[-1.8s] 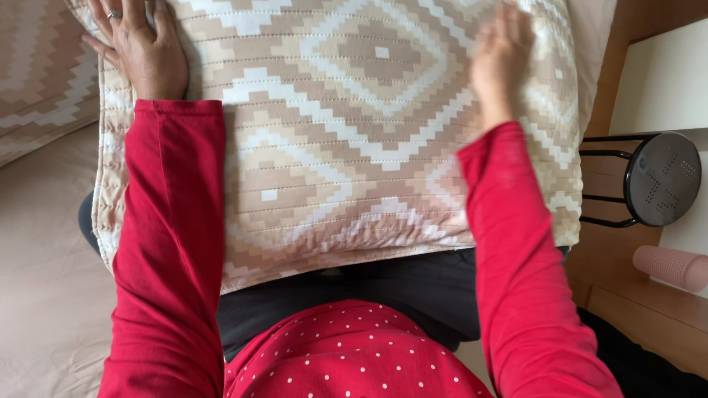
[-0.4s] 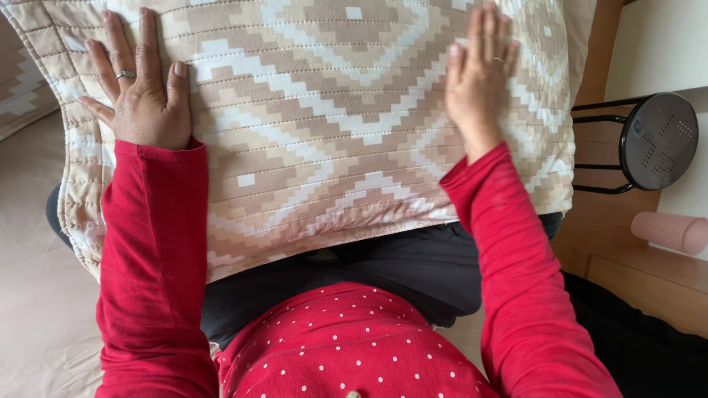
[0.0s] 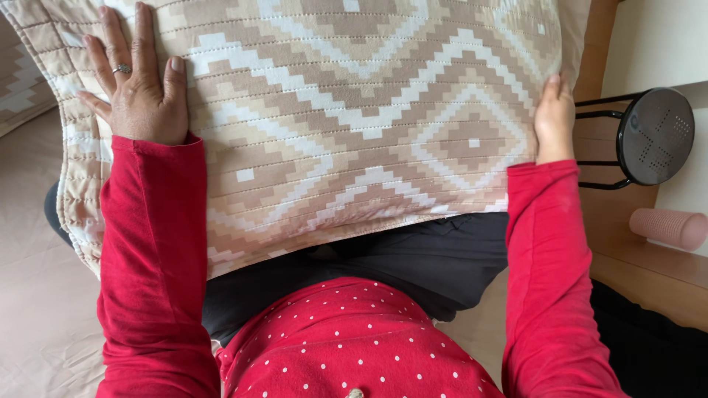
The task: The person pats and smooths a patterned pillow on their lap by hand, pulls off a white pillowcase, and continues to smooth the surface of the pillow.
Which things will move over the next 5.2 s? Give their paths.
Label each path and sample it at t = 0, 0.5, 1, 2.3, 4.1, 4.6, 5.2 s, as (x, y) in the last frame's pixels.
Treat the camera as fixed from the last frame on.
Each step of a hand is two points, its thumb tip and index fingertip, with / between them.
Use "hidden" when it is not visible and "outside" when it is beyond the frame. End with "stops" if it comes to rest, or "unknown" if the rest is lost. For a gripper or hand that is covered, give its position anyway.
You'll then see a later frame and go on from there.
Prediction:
beige and white patterned pillow: (323, 97) (321, 101) (323, 105) (321, 93) (322, 101) (310, 101) (304, 93)
left hand: (176, 62)/(142, 5) (175, 67)/(141, 11) (172, 62)/(140, 10) (156, 70)/(137, 6) unknown
right hand: (556, 74)/(563, 71) (270, 148)/(281, 95) (410, 109)/(431, 68) outside (560, 41)/(568, 28) outside outside

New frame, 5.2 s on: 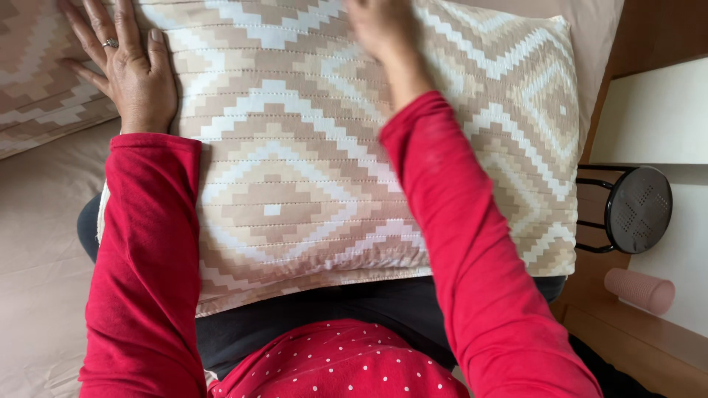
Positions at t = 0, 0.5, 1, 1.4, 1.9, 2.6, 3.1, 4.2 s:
beige and white patterned pillow: (337, 133) (357, 132) (358, 135) (354, 145) (353, 141) (356, 161) (355, 163) (351, 142)
left hand: (155, 34)/outside (143, 38)/outside (189, 114)/(142, 57) (344, 128)/(330, 78) (236, 108)/(202, 59) (383, 180)/(364, 139) (331, 197)/(273, 113) (398, 104)/(390, 48)
right hand: outside (557, 55)/(567, 48) (583, 105)/(586, 85) (348, 116)/(345, 79) (545, 115)/(566, 92) (384, 197)/(414, 168) (491, 180)/(522, 157) (363, 78)/(367, 40)

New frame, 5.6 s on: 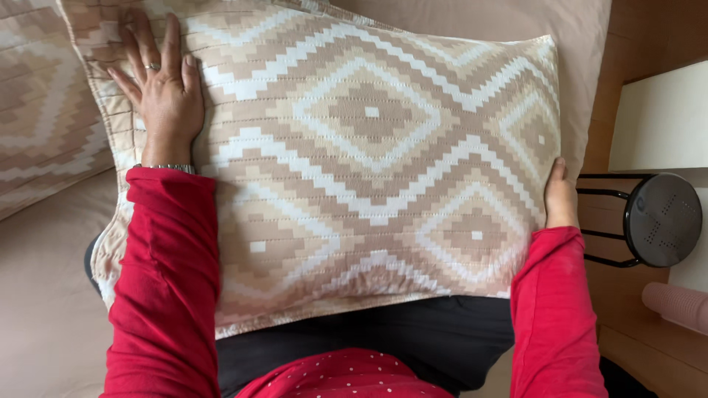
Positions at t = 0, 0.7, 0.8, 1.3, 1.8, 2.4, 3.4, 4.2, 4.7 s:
beige and white patterned pillow: (337, 160) (329, 178) (331, 173) (332, 169) (334, 170) (332, 176) (327, 184) (328, 171) (331, 168)
left hand: (188, 58)/(169, 14) (370, 141)/(337, 86) (348, 148)/(338, 103) (226, 138)/(204, 91) (210, 156)/(156, 114) (339, 224)/(309, 157) unknown
right hand: (562, 156)/(563, 176) (399, 148)/(410, 110) (357, 149)/(354, 115) (519, 135)/(535, 112) (527, 198)/(554, 169) (437, 188)/(448, 156) (296, 110)/(303, 71) (539, 109)/(548, 94) (597, 147)/(604, 134)

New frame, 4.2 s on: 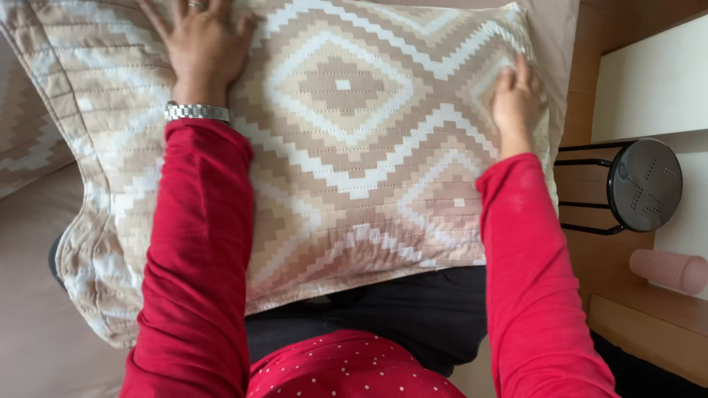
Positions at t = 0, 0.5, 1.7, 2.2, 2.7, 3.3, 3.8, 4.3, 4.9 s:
left hand: (256, 5)/outside (147, 29)/outside (216, 75)/(181, 30) (215, 78)/(187, 37) (212, 89)/(183, 42) (208, 82)/(180, 39) (200, 83)/(184, 42) (178, 95)/(178, 39) (123, 106)/(56, 73)
right hand: (511, 64)/(519, 50) (571, 100)/(577, 87) (534, 94)/(540, 96) (511, 87)/(526, 59) (279, 83)/(271, 45) (541, 109)/(548, 105) (341, 149)/(356, 107) (352, 110)/(350, 75) (566, 163)/(583, 149)

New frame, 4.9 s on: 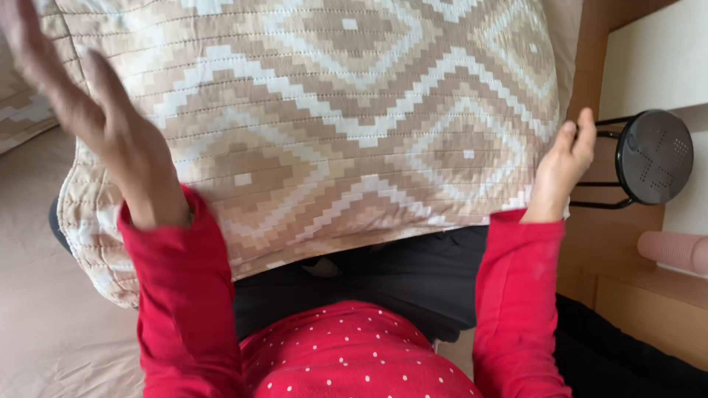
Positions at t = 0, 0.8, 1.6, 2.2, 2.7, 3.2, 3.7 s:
beige and white patterned pillow: (315, 105) (304, 121) (308, 102) (313, 102) (316, 109) (311, 102) (307, 104)
left hand: (106, 50)/(31, 7) (168, 176)/(125, 134) (303, 35)/outside (120, 12)/outside unknown
right hand: (569, 122)/(586, 107) (504, 124)/(522, 101) (300, 24)/outside (519, 17)/(532, 2) (530, 28)/outside (309, 11)/outside (498, 13)/outside

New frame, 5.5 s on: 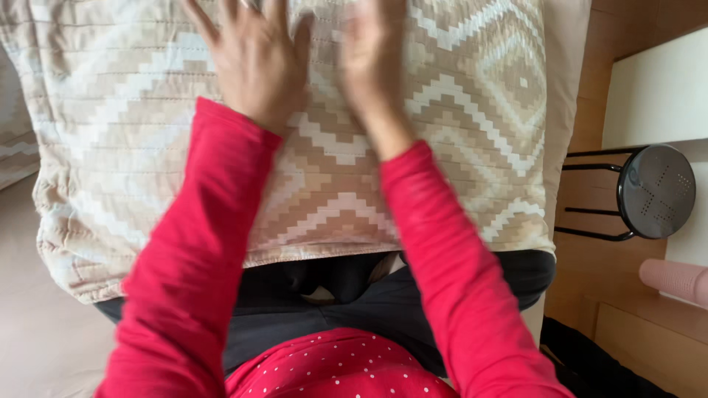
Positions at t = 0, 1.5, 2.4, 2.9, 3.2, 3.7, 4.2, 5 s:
beige and white patterned pillow: (288, 119) (306, 129) (300, 119) (299, 104) (306, 107) (306, 117) stops
right hand: (361, 17)/outside (416, 144)/(440, 104) (553, 96)/(570, 81) (288, 10)/outside unknown

